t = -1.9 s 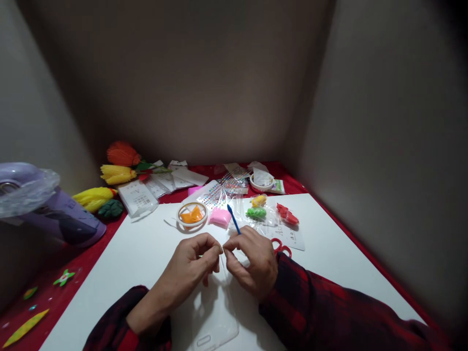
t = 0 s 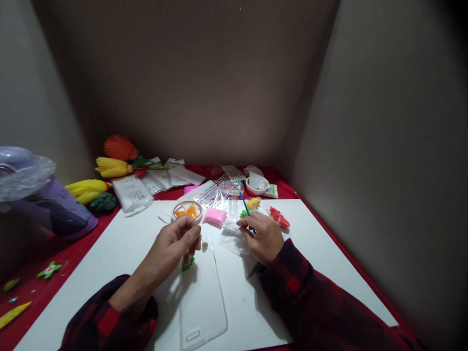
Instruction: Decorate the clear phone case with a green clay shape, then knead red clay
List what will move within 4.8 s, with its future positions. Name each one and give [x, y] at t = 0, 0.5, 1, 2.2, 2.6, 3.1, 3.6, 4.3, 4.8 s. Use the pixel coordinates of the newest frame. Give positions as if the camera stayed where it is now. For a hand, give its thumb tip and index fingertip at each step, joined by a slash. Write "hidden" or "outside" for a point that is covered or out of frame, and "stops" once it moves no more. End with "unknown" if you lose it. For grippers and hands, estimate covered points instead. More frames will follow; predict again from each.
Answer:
blue sculpting tool: [248, 213] [247, 216] [248, 214] [234, 233] [223, 232] [219, 241] [217, 249] [212, 257] [213, 256]
left hand: [205, 227]/[198, 242] [194, 223]/[189, 238] [185, 239]/[176, 247] [183, 244]/[178, 250] [185, 257]/[186, 256] [184, 253]/[180, 252] [184, 256]/[181, 259] [177, 260]/[176, 263] [180, 269]/[186, 270]
right hand: [245, 228]/[240, 229] [245, 230]/[241, 232] [245, 227]/[238, 229] [232, 249]/[222, 253] [215, 253]/[208, 255] [212, 264]/[206, 270] [215, 275]/[211, 276] [220, 284]/[205, 284] [218, 283]/[205, 283]

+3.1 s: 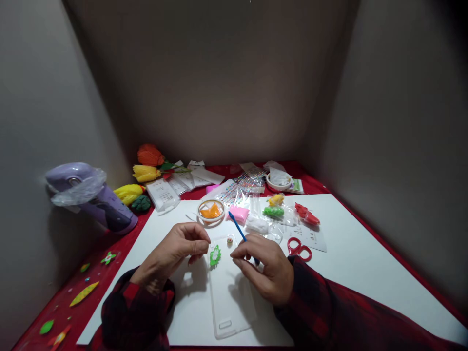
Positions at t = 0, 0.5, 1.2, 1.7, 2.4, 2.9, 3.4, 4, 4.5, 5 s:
blue sculpting tool: [243, 235] [242, 243] [237, 250] [238, 250] [238, 250] [238, 251] [239, 265] [238, 284] [237, 286] [241, 281]
left hand: [211, 246]/[207, 245] [211, 248]/[209, 251] [205, 252]/[204, 255] [208, 260]/[214, 261] [211, 260]/[211, 259] [210, 256]/[212, 258] [208, 245]/[207, 245] [207, 238]/[207, 245] [215, 236]/[209, 238] [215, 242]/[214, 235]
right hand: [238, 257]/[233, 262] [241, 267]/[237, 268] [247, 276]/[233, 275] [245, 275]/[233, 274] [245, 273]/[232, 274] [245, 274]/[232, 274] [241, 283]/[228, 280] [233, 292]/[220, 294] [234, 297]/[221, 300] [235, 295]/[222, 288]

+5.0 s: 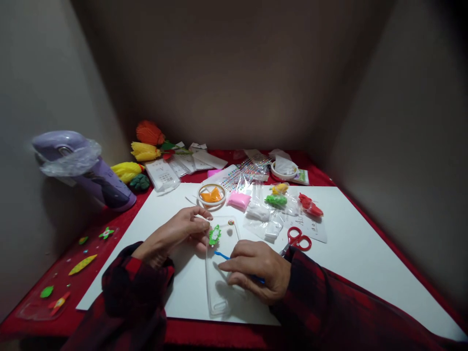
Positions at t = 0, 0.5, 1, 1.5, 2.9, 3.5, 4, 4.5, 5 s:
blue sculpting tool: [238, 265] [239, 259] [239, 260] [238, 261] [237, 263] [238, 262] [255, 247] [285, 266] [290, 276]
right hand: [232, 278]/[219, 270] [237, 266]/[227, 266] [236, 269]/[228, 266] [235, 272]/[227, 269] [235, 272]/[226, 272] [237, 269]/[226, 268] [250, 250]/[243, 260] [268, 260]/[276, 284] [284, 269]/[281, 292]

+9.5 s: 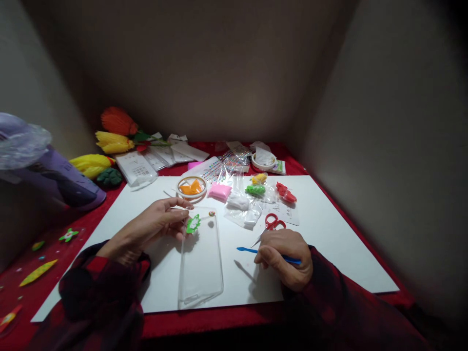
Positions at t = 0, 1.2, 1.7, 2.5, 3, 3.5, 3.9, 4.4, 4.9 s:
blue sculpting tool: [266, 254] [222, 250] [221, 251] stops
clear phone case with green clay decoration: [200, 255] [203, 269] stops
left hand: [194, 215]/[193, 209] [201, 223]/[202, 219] stops
right hand: [263, 248]/[258, 269] [218, 260]/[212, 265] [217, 261]/[211, 264] [213, 265]/[209, 265] [213, 268]/[211, 268] [216, 265]/[210, 267] stops

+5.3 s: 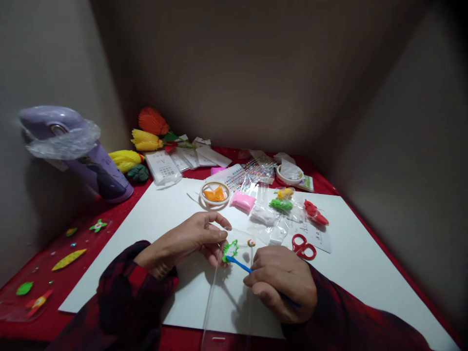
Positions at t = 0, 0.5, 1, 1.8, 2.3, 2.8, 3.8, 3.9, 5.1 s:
blue sculpting tool: [258, 276] [258, 276] [260, 275] [259, 277] [259, 276] [257, 278] [270, 278] [271, 278] [294, 206]
clear phone case with green clay decoration: [231, 289] [232, 289] [231, 290] [232, 291] [232, 291] [232, 291] [232, 284] [231, 282] [227, 274]
left hand: [233, 235]/[231, 230] [234, 235]/[232, 230] [234, 236]/[232, 231] [235, 235]/[232, 232] [235, 235]/[232, 232] [233, 236]/[232, 232] [228, 232]/[228, 227] [227, 231]/[226, 226] [226, 228]/[219, 229]
right hand: [259, 289]/[245, 289] [257, 288]/[243, 288] [260, 286]/[246, 288] [260, 287]/[245, 289] [259, 284]/[245, 288] [256, 287]/[242, 290] [270, 285]/[254, 288] [271, 284]/[255, 287] [288, 212]/[285, 211]

